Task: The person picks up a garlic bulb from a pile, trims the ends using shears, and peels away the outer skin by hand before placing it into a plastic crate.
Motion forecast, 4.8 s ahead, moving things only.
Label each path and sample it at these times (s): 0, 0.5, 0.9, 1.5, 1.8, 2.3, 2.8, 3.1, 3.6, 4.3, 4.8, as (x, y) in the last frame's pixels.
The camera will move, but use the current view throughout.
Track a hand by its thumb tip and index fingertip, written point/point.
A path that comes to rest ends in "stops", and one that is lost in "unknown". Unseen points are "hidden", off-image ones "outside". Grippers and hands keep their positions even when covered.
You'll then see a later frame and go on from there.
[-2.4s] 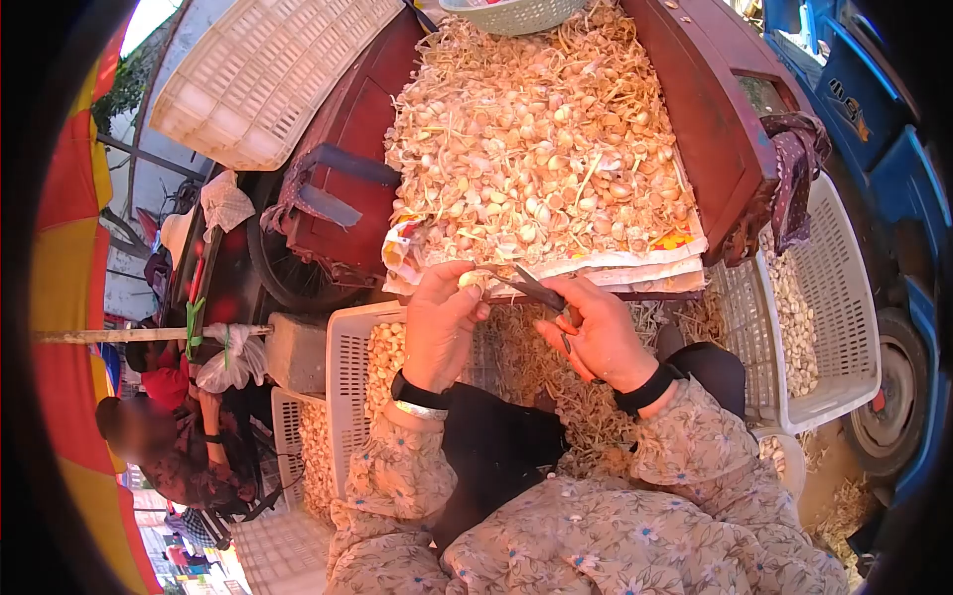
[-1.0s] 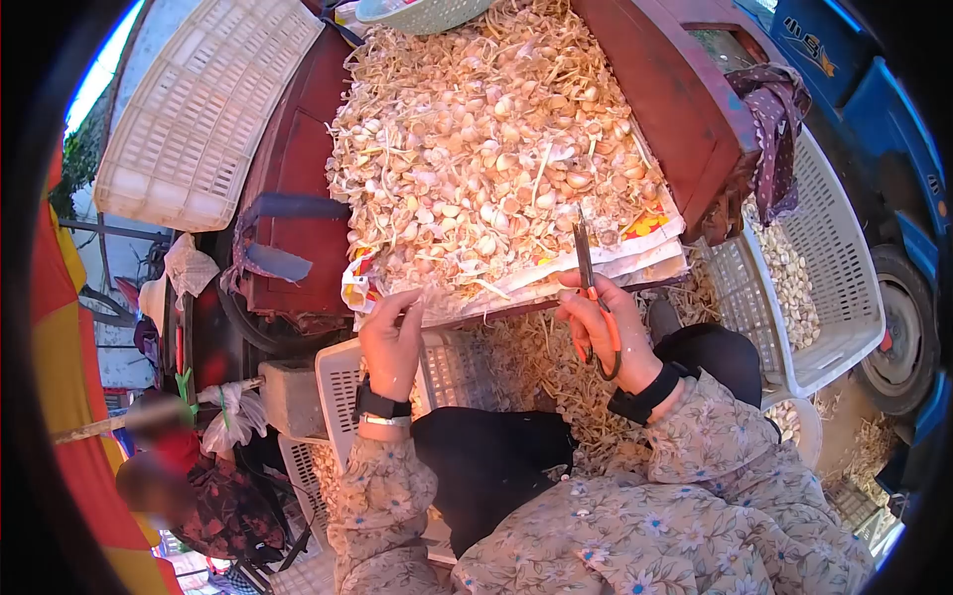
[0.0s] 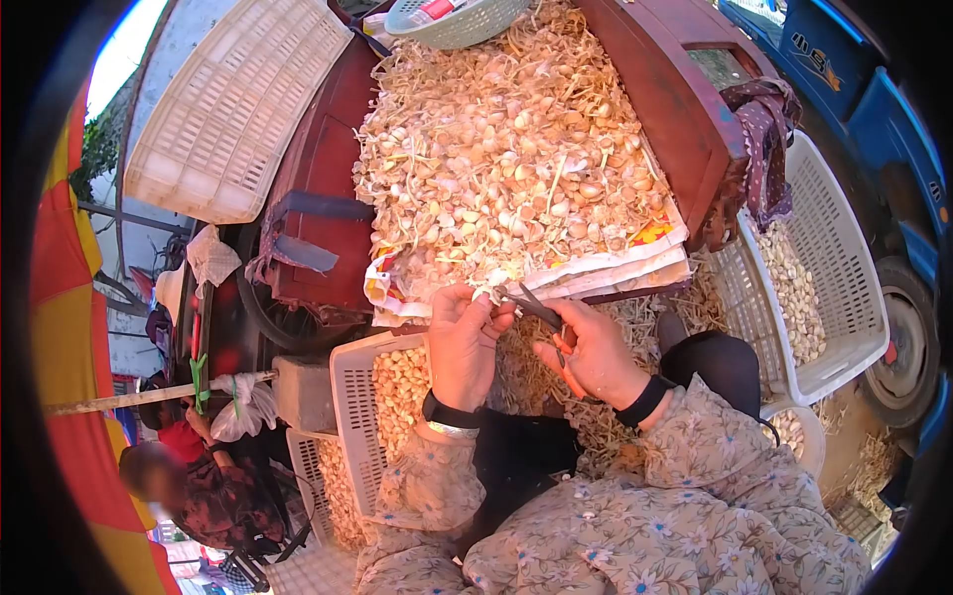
orange-handled shears: (551, 318) (542, 336) (561, 332) (579, 306) (577, 299) (583, 302) (576, 298) (583, 302) (580, 300) (590, 299) (597, 295)
small garlic bulb: (488, 292) (493, 312) (442, 371) hidden hidden hidden hidden hidden hidden hidden hidden
left hand: (484, 296)/(473, 279) (486, 321)/(480, 303) (438, 372)/(434, 360) (458, 247)/(456, 236) (474, 252)/(471, 240) (459, 245)/(460, 231) (442, 206)/(438, 200) (442, 217)/(440, 207) (479, 219)/(469, 211) (525, 133)/(526, 130) (478, 128)/(478, 107)
right hand: (540, 349)/(546, 311) (541, 356)/(540, 314) (537, 340)/(536, 330) (554, 311)/(558, 296) (554, 304)/(557, 292) (557, 307)/(560, 292) (551, 307)/(556, 288) (557, 310)/(559, 295) (556, 308)/(558, 293) (566, 305)/(567, 290) (573, 306)/(574, 291)

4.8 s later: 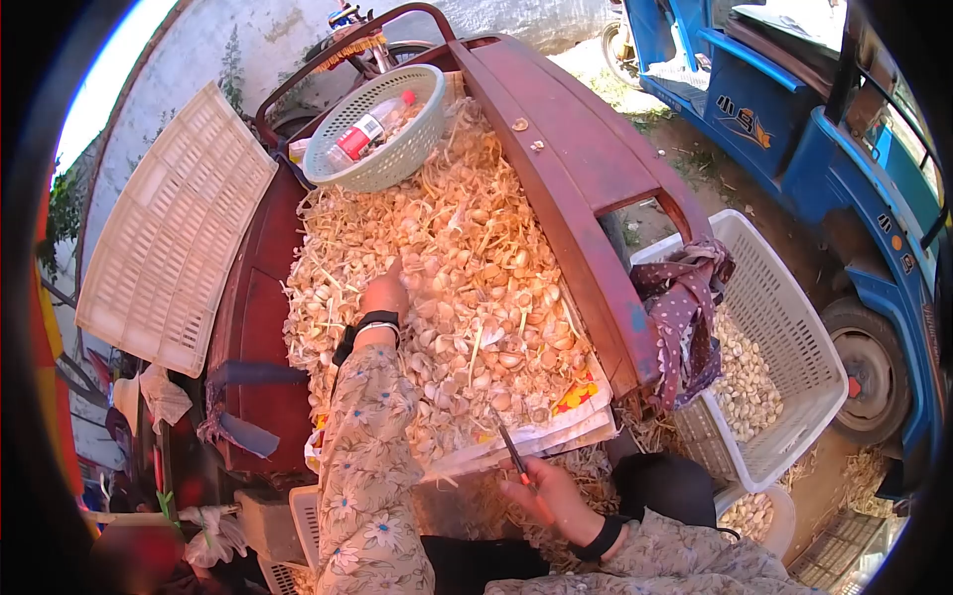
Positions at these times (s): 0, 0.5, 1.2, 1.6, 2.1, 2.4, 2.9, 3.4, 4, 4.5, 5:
orange-handled shears: (523, 470) (518, 461) (515, 449) (499, 458) (482, 522) (480, 524) (487, 545) (492, 547) (478, 555) (504, 491) (505, 485)
garlic bulb with dry skin: hidden hidden hidden (434, 476) (449, 540) (446, 544) (433, 553) (439, 557) (417, 548) hidden hidden
white garlic bulb: hidden hidden (413, 396) (413, 396) (413, 396) (413, 396) (413, 396) (413, 396) (413, 396) (413, 396) (412, 442)
left hand: (398, 286)/(397, 261) (439, 365)/(467, 340) (402, 408)/(397, 377) (424, 474)/(422, 453) (466, 543)/(428, 495) (463, 546)/(434, 514) (449, 561)/(437, 538) (460, 564)/(441, 545) (417, 564)/(415, 556) (385, 470)/(374, 450) (402, 466)/(401, 442)
right hand: (500, 486)/(501, 467) (496, 472)/(497, 453) (490, 461)/(491, 440) (476, 477)/(479, 443) (462, 542)/(447, 504) (467, 547)/(450, 513) (495, 554)/(471, 530) (500, 557)/(480, 535) (469, 569)/(462, 547) (481, 501)/(485, 479) (480, 499)/(482, 473)

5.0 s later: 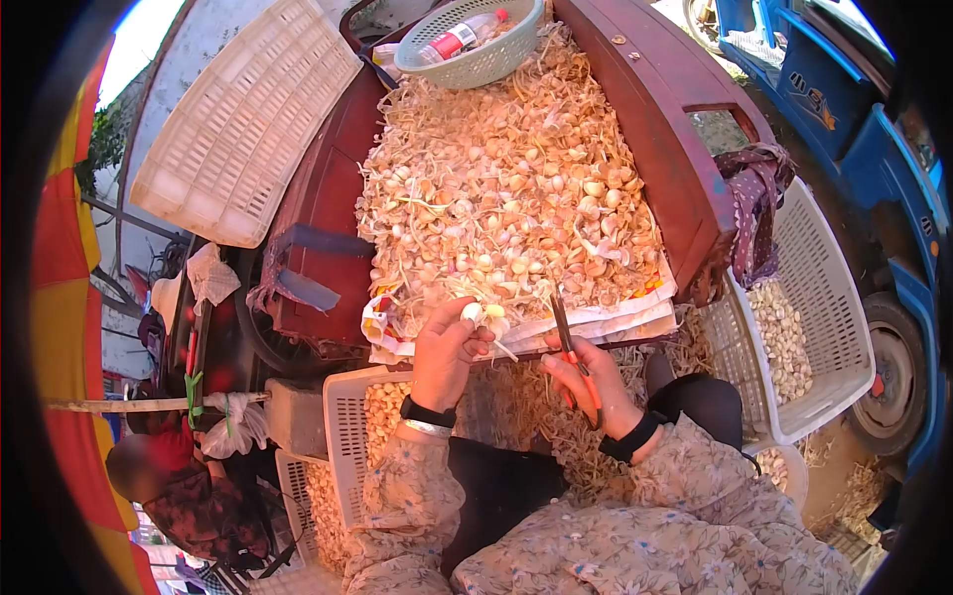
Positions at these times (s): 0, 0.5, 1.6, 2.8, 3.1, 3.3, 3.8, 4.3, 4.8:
orange-handled shears: (572, 354) (577, 338) (575, 342) (556, 357) (558, 353) (560, 358) (529, 400) (520, 408) (491, 455)
white garlic bulb: (476, 314) (533, 354) (488, 382) (495, 388) (476, 393) (371, 427) (381, 472) (383, 526) (487, 460)
garlic cloves with dry stem: hidden (549, 345) (548, 357) (533, 372) (534, 369) (533, 372) (510, 417) (504, 424) (490, 483)
left hand: (472, 322)/(473, 300) (525, 361)/(531, 346) (488, 380)/(481, 368) (475, 391)/(479, 387) (453, 399)/(454, 398) (364, 433)/(363, 434) (361, 496)/(353, 475) (341, 547)/(336, 532) (469, 493)/(458, 472)
right hand: (546, 362)/(548, 341) (546, 353)/(556, 318) (548, 365)/(546, 326) (533, 376)/(529, 346) (533, 373)/(531, 342) (535, 379)/(533, 344) (514, 423)/(506, 391) (505, 428)/(500, 400) (478, 474)/(460, 437)

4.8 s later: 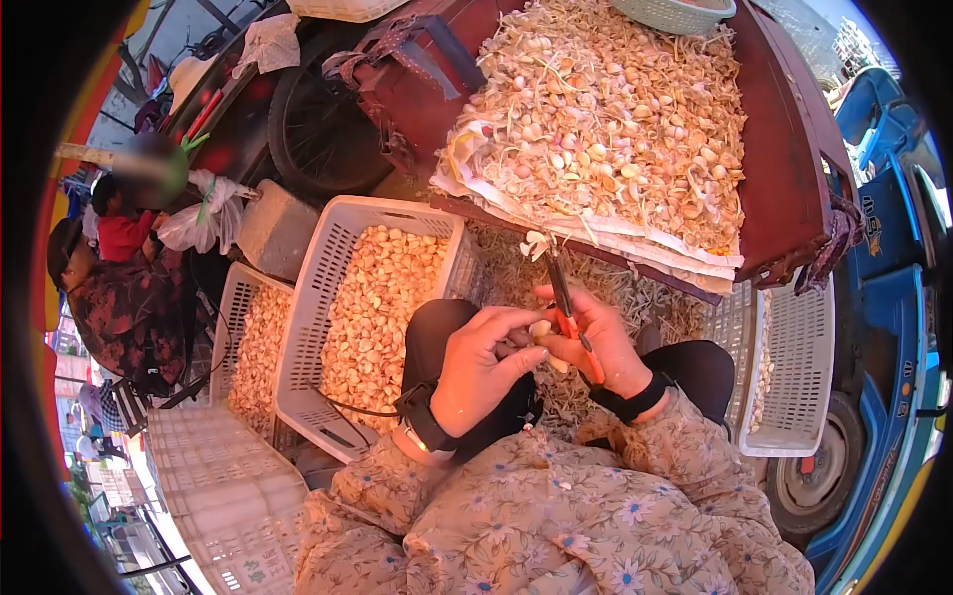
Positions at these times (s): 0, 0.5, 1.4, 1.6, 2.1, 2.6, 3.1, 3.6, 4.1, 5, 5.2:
orange-handled shears: (569, 320) (556, 387) (502, 355) (497, 319) (441, 365) (512, 320) (626, 344) (776, 395) (752, 408) (705, 241) (688, 232)
white garlic bulb: (533, 332) (472, 359) (364, 404) hidden hidden hidden hidden hidden hidden hidden hidden
garlic cloves with dry stem: (552, 351) hidden hidden (471, 356) (408, 385) (463, 326) (592, 360) hidden hidden hidden hidden
left hand: (533, 354)/(532, 324) (540, 406)/(536, 397) (374, 408)/(373, 400) (319, 373)/(303, 355) (418, 398)/(429, 390) (430, 419)/(434, 409) (422, 348)/(415, 321) (565, 453)/(561, 448) (570, 449)/(567, 443) (627, 183)/(628, 170) (619, 162)/(619, 150)
right hand: (543, 337)/(542, 288) (538, 406)/(527, 353) (497, 375)/(492, 366) (470, 319)/(471, 297) (407, 374)/(412, 331) (480, 325)/(491, 282) (614, 350)/(616, 324) (758, 392)/(781, 382) (739, 409)/(755, 401) (684, 232)/(694, 211) (668, 217)/(670, 206)

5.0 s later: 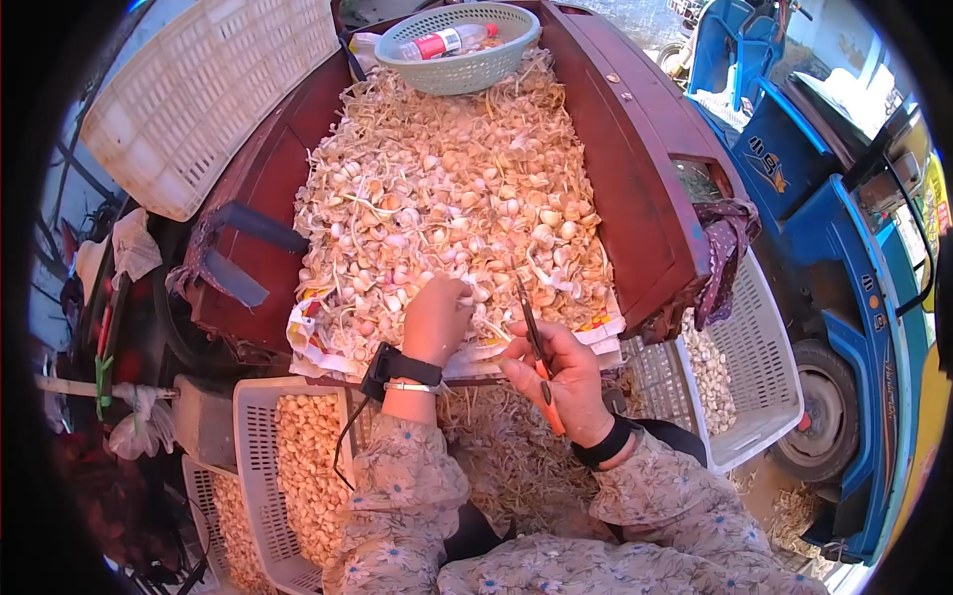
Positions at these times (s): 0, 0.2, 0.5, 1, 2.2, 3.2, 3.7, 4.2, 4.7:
orange-handled shears: (541, 364) (528, 349) (531, 342) (541, 349) (546, 355) (544, 356) (545, 357) (545, 351) (561, 354)
small garlic piece: hidden (433, 281) (451, 289) (469, 313) (395, 314) hidden hidden hidden hidden
left hand: (464, 303)/(461, 288) (440, 293)/(435, 280) (452, 304)/(445, 290) (481, 328)/(467, 294) (404, 317)/(391, 308) (440, 306)/(431, 303) (469, 309)/(463, 295) (470, 289)/(462, 279) (781, 393)/(813, 356)
right hand: (509, 371)/(519, 334) (497, 348)/(502, 327) (498, 338)/(504, 326) (526, 370)/(541, 328) (518, 354)/(521, 355) (516, 358)/(525, 348) (519, 357)/(527, 352) (526, 353)/(534, 361) (541, 347)/(538, 344)

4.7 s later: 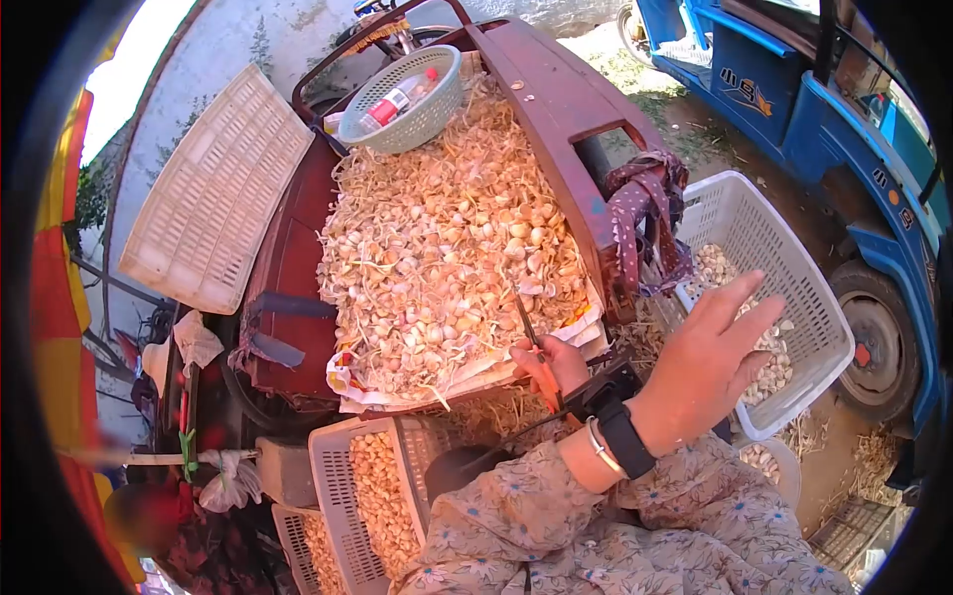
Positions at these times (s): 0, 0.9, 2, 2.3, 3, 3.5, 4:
orange-handled shears: (538, 353) (529, 346) (564, 330) (548, 334) (521, 358) (488, 384) (491, 390)
small garlic bulb: hidden hidden hidden hidden (463, 374) (426, 382) (435, 380)
left hand: (748, 347)/(767, 295) (427, 340)/(418, 327) (571, 434)/(569, 428) (585, 433)/(583, 430) (447, 366)/(461, 353) (424, 382)/(401, 351) (438, 386)/(412, 349)
right hand: (512, 350)/(518, 348) (509, 346)/(514, 349) (539, 338)/(543, 325) (524, 341)/(530, 327) (494, 365)/(502, 346) (484, 405)/(478, 371) (486, 411)/(482, 383)

